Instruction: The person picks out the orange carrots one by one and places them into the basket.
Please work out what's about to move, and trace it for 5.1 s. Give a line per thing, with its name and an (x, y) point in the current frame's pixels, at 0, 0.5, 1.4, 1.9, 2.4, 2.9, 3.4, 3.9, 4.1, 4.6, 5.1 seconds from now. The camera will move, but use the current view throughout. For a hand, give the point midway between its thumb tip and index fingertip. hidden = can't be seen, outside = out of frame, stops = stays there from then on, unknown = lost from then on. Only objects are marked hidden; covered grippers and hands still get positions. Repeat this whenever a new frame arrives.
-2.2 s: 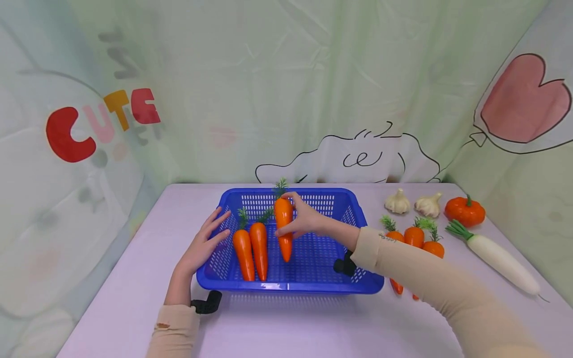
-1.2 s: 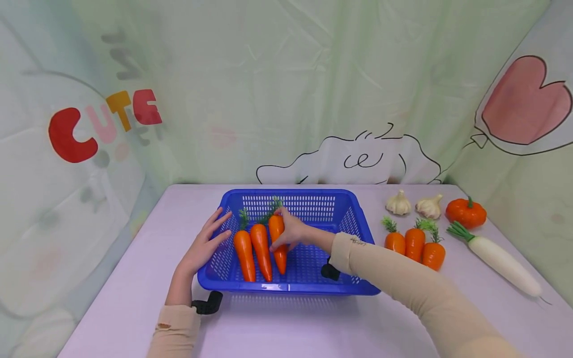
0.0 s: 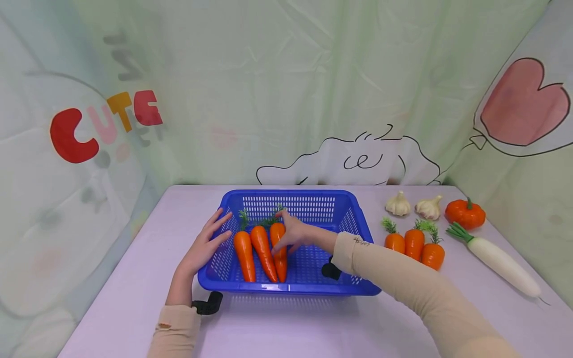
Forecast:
right hand: (287, 233) (286, 222) (307, 211) (332, 213) (360, 217) (390, 221) (416, 228) (435, 236) (441, 240) (451, 245) (444, 251)

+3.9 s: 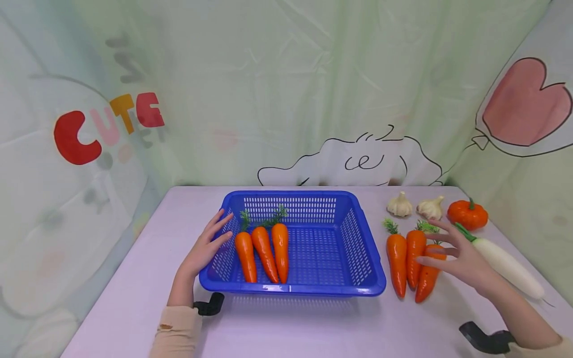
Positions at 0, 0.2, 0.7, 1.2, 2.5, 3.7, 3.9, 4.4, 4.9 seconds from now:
orange carrot: (430, 271) (430, 271) (430, 271) (430, 271) (434, 268) (412, 244) (400, 242) (375, 236) (344, 233)
right hand: (437, 237) (442, 240) (453, 246) (446, 251) (443, 252) (419, 227) (409, 223) (381, 219) (350, 217)

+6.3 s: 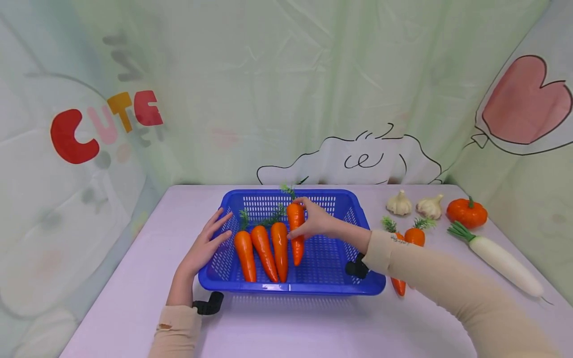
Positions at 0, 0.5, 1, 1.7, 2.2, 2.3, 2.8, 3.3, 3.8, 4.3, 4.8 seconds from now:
orange carrot: (297, 232) (292, 237) (294, 242) (296, 249) stops
right hand: (304, 219) (299, 226) (301, 231) (303, 239) (303, 234) (303, 233) (302, 226) (308, 225) (326, 222) (349, 218) (381, 214)

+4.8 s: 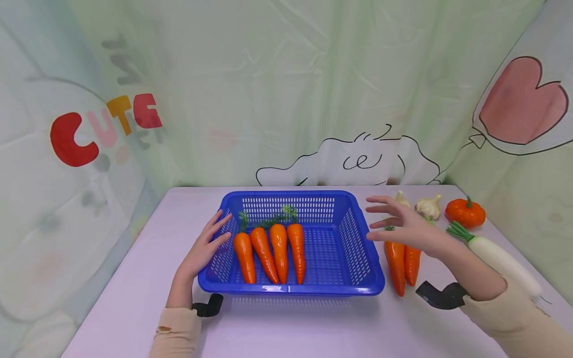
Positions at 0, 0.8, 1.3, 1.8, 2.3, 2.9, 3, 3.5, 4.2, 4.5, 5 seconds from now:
orange carrot: (412, 259) (412, 259) (412, 259) (412, 259) (412, 255) (409, 255) (409, 255) (413, 252) (411, 240) (404, 236) (380, 231)
right hand: (379, 215) (415, 224) (426, 227) (424, 235) (420, 241) (417, 242) (416, 242) (422, 241) (418, 227) (412, 223) (388, 217)

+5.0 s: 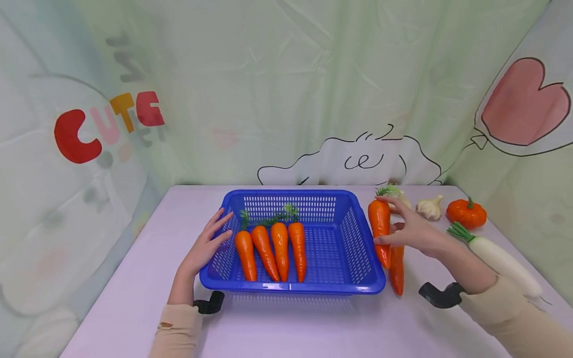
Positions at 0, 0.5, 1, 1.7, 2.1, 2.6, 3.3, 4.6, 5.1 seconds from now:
orange carrot: (381, 231) (359, 230) (337, 227) (311, 233) (309, 236) (311, 241) (312, 250) stops
right hand: (389, 217) (367, 216) (343, 214) (316, 223) (313, 228) (315, 233) (316, 237) (331, 217) (362, 211)

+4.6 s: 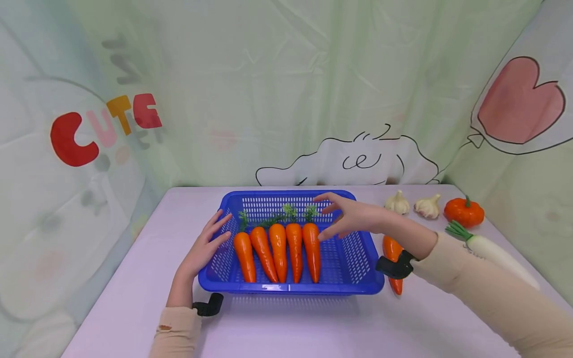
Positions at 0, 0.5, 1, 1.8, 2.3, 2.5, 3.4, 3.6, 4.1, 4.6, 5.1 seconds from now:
orange carrot: (393, 259) (393, 259) (393, 259) (393, 259) (393, 259) (392, 260) (391, 260) (392, 258) (389, 247) (379, 236) (356, 235)
right hand: (330, 218) (360, 210) (388, 207) (402, 229) (400, 239) (400, 244) (402, 245) (403, 243) (400, 230) (393, 218) (371, 217)

